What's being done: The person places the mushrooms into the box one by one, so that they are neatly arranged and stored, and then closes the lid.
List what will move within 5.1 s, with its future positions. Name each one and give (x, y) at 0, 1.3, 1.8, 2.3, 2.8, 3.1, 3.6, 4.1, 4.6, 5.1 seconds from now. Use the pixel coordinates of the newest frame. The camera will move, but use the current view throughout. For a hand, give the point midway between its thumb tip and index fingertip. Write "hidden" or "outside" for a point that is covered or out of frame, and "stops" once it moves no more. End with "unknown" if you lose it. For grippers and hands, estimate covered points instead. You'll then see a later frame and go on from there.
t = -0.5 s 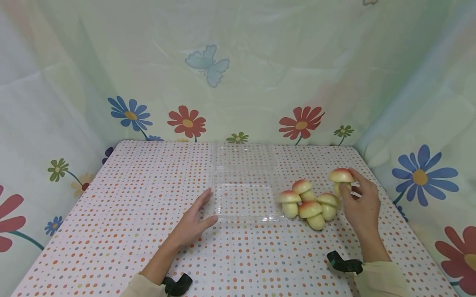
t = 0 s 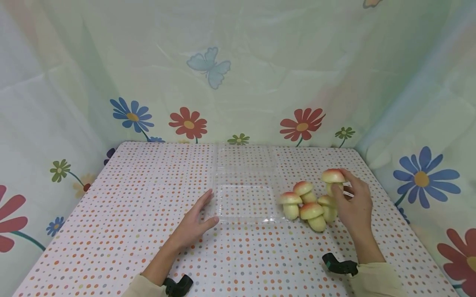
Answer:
red-capped yellow toy mushroom: (332, 181) (299, 175) (285, 174) (269, 177) (254, 177) (248, 179) (235, 184) (229, 188) (227, 189) (226, 188)
right hand: (349, 176) (313, 171) (298, 171) (282, 174) (266, 174) (259, 176) (245, 181) (239, 184) (237, 185) (235, 183)

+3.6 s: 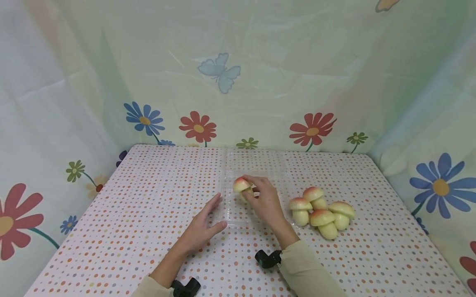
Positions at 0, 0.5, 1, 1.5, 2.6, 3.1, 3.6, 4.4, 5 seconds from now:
red-capped yellow toy mushroom: (242, 187) (237, 191) stops
right hand: (253, 184) (247, 188) (245, 188) (242, 187) (245, 184) (253, 181) (266, 180) (290, 175) (307, 174)

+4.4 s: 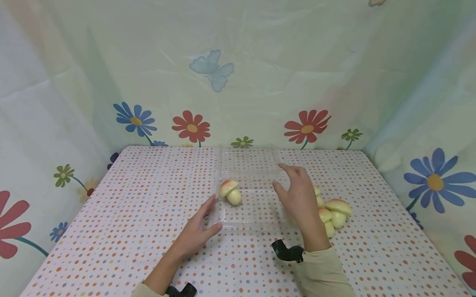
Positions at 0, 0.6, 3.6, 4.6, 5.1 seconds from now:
red-capped yellow toy mushroom: (338, 212) (338, 212) (334, 211) (339, 201) (342, 196)
right hand: (287, 174) (303, 172) (347, 198) unknown

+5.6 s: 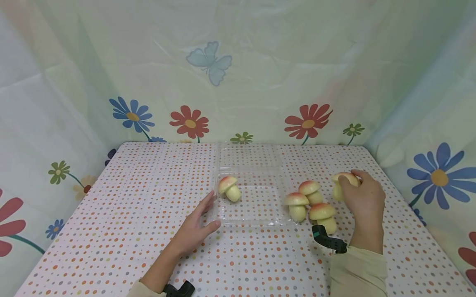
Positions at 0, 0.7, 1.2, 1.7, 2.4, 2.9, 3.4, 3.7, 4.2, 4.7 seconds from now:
red-capped yellow toy mushroom: (342, 185) (332, 175) (317, 170) (307, 168) (288, 169) (270, 172) (256, 178) (251, 182) (248, 185) (247, 186)
right hand: (361, 173) (348, 163) (331, 161) (318, 160) (297, 162) (279, 166) (264, 172) (258, 176) (255, 179) (256, 182)

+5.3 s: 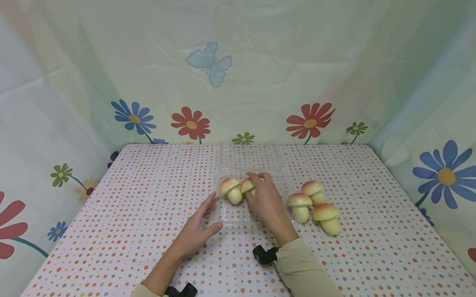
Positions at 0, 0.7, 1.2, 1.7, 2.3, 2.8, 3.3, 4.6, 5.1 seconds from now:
right hand: (258, 183) (262, 181) (270, 175) (281, 168) (299, 164) (317, 164) (327, 172) (322, 185) (326, 179)

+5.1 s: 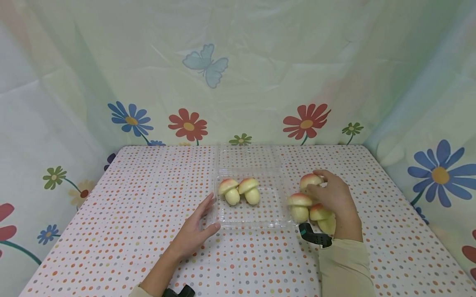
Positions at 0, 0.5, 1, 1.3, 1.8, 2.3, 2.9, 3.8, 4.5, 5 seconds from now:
red-capped yellow toy mushroom: (311, 184) (311, 176) (301, 172) (294, 172) (282, 173) (274, 178) (269, 183) (267, 188) stops
right hand: (322, 179) (322, 171) (312, 166) (305, 166) (294, 168) (284, 173) (280, 179) stops

